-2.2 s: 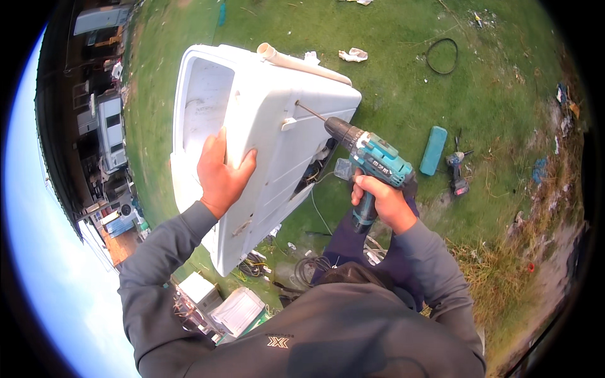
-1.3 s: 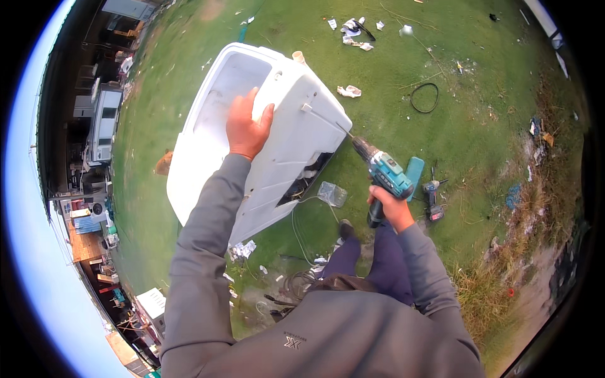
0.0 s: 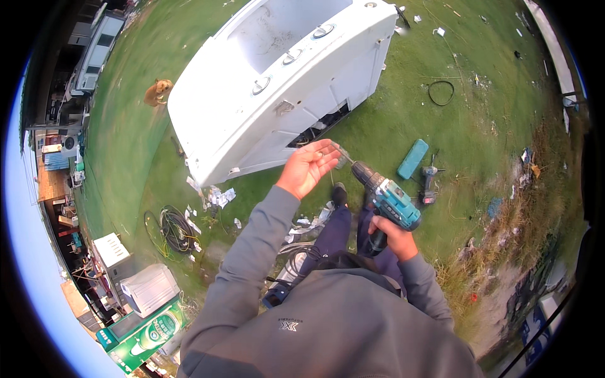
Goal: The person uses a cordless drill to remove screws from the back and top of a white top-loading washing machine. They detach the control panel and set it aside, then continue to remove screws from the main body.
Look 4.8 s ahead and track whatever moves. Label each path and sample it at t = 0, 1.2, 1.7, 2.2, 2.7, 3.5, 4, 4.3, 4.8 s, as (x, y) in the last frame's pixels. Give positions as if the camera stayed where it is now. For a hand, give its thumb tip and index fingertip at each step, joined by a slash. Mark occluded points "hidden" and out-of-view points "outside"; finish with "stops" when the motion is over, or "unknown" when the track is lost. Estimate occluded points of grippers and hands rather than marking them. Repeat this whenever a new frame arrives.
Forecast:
teal cordless drill: (392, 205) (389, 191) (372, 147) (373, 143) (370, 137) (370, 141) (373, 140) (373, 140) (387, 199)
left hand: (319, 152)/(330, 143) (332, 122)/(339, 129) (326, 87)/(335, 86) (326, 94)/(334, 96) (300, 79)/(294, 55) (297, 77)/(294, 53) (300, 79)/(294, 55) (306, 80)/(295, 60) (321, 163)/(330, 155)
right hand: (376, 220)/(372, 214) (376, 204)/(372, 196) (359, 155)/(352, 150) (359, 150)/(352, 147) (357, 148)/(354, 150) (357, 148)/(353, 150) (359, 149)/(356, 151) (360, 150)/(355, 148) (374, 209)/(370, 206)

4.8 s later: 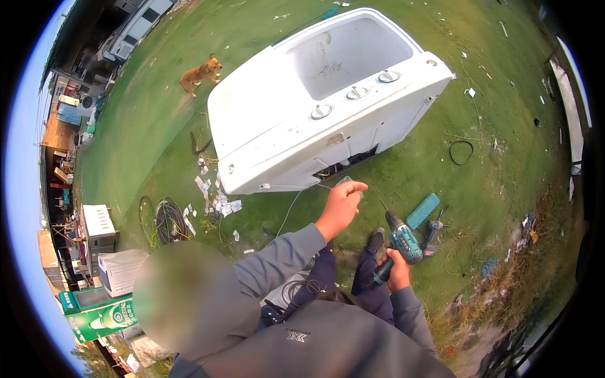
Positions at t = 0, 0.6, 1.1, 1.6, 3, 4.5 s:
teal cordless drill: (404, 243) (335, 255) (303, 256) (238, 247) (177, 172) (176, 130)
cream washing machine lid: (253, 102) (253, 102) (253, 102) (253, 102) (266, 108) (205, 133)
left hand: (357, 198)/(366, 192) (274, 243)/(280, 242) (278, 246)/(282, 245) (218, 242)/(220, 239) (233, 85)/(237, 89) (132, 88)/(140, 96)
right hand: (390, 250)/(387, 246) (331, 271)/(332, 267) (303, 273)/(305, 264) (239, 259)/(239, 252) (175, 166)/(177, 166) (171, 128)/(174, 129)

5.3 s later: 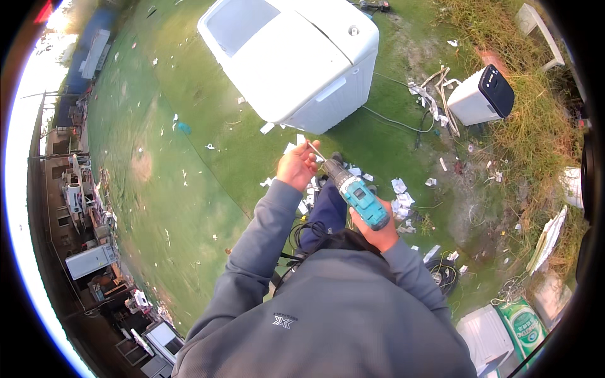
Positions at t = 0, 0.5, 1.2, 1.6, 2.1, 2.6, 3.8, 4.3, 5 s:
teal cordless drill: (362, 200) (341, 201) (320, 186) (310, 188) (314, 181) (318, 176) (316, 176) (317, 176) (343, 195)
left hand: (302, 141)/(308, 144) (296, 140)/(301, 142) (288, 123)/(293, 125) (287, 123)/(291, 126) (287, 119)/(291, 121) (263, 112)/(259, 125) (258, 97)/(259, 106) (256, 98)/(258, 107) (253, 102)/(255, 110)
right hand: (354, 212)/(355, 205) (330, 210)/(330, 206) (307, 189)/(301, 184) (295, 191)/(296, 189) (299, 184)/(297, 179) (302, 179)/(300, 176) (301, 179)/(299, 180) (303, 179)/(301, 179) (332, 199)/(335, 198)

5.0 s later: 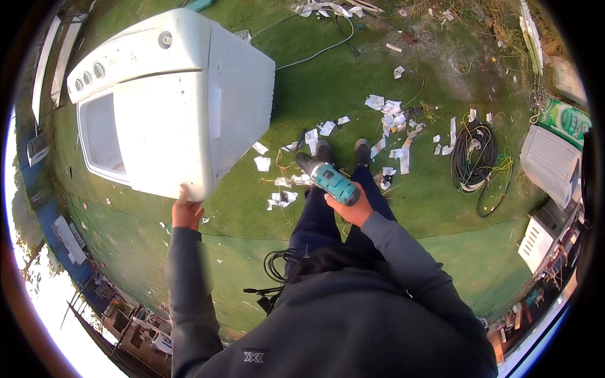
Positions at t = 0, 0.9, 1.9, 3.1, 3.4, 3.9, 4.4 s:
teal cordless drill: (334, 183) (419, 213) (434, 180) (444, 198) (441, 182) (429, 138) (459, 133)
white top-loading washing machine: (180, 109) (180, 109) (180, 109) (165, 145) (167, 156) (173, 162) (175, 159)
left hand: (179, 185)/(190, 184) (183, 179)/(206, 181) (196, 145)/(227, 137) (166, 232)/(187, 217) (174, 256)/(195, 246) (189, 259)/(211, 243) (189, 262)/(201, 244)
right hand: (327, 199)/(329, 193) (411, 223)/(411, 228) (425, 192)/(427, 195) (438, 212)/(442, 215) (436, 198)/(439, 201) (429, 153)/(437, 148) (453, 147)/(459, 147)

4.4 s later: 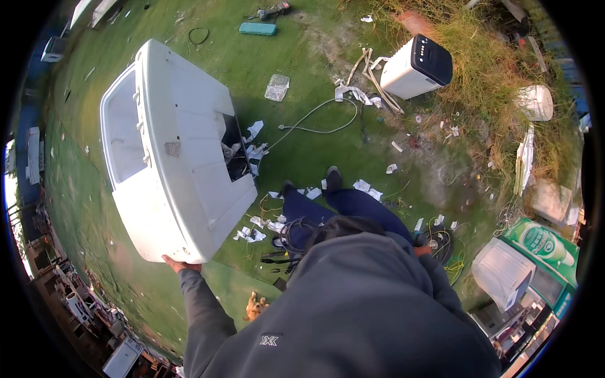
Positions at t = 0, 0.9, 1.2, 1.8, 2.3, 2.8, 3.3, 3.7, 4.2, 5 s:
left hand: (161, 256)/(176, 245) (160, 257)/(166, 251) (160, 254)/(168, 257) (232, 122)/(228, 121) (359, 102)/(356, 102) (368, 98)/(366, 98) (363, 105)/(362, 106) (348, 103)/(347, 105) (360, 86)/(358, 85) (371, 75)/(374, 77)

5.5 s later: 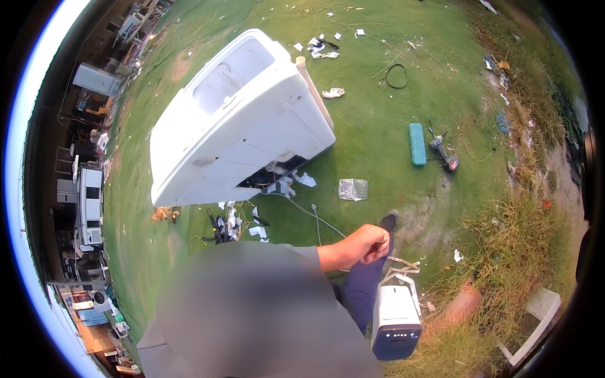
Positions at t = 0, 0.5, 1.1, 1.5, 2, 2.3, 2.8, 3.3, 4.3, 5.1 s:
teal cordless drill: hidden (486, 219) (400, 37) (355, 11) (334, 11) (307, 13) (257, 25) (230, 70) (218, 66) (266, 28)
white top-loading washing machine: (241, 132) (241, 132) (241, 132) (241, 132) (241, 132) (254, 150) (246, 149) (244, 142) (242, 134) (252, 139)
left hand: (387, 239)/(379, 252) (402, 120)/(407, 124) (326, 28)/(332, 28) (285, 28)/(290, 27) (255, 54)/(260, 55) (244, 67)/(249, 68) (255, 66)/(258, 66) (237, 63)/(244, 69) (241, 61)/(245, 65) (235, 63)/(238, 72)

